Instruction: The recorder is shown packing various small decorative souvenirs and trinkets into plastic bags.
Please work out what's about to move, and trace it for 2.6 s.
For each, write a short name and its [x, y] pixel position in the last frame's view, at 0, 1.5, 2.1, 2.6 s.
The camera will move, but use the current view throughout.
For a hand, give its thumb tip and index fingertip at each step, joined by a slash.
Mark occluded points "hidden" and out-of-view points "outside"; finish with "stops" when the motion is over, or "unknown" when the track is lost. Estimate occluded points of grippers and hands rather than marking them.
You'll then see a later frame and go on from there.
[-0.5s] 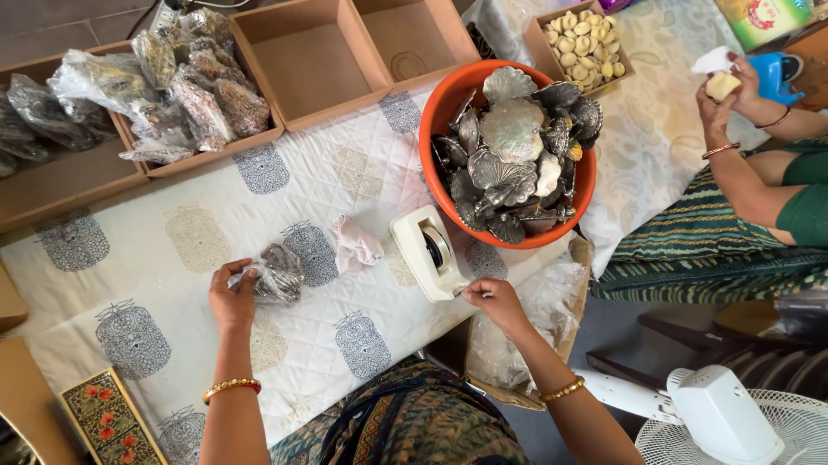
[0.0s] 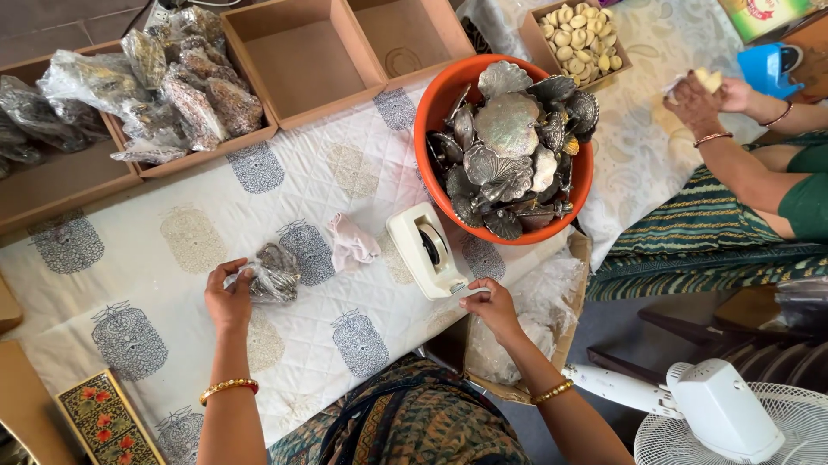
metal trinket in clear plastic bag: [272, 274] [285, 291] stops
strip of clear tape: [471, 292] [264, 267] [264, 274] [262, 279]
left hand: [249, 269]/[245, 263] [264, 281]/[257, 269] stops
right hand: [462, 302]/[469, 289] [269, 275]/[254, 256] [270, 279]/[275, 257] [268, 280]/[277, 268]

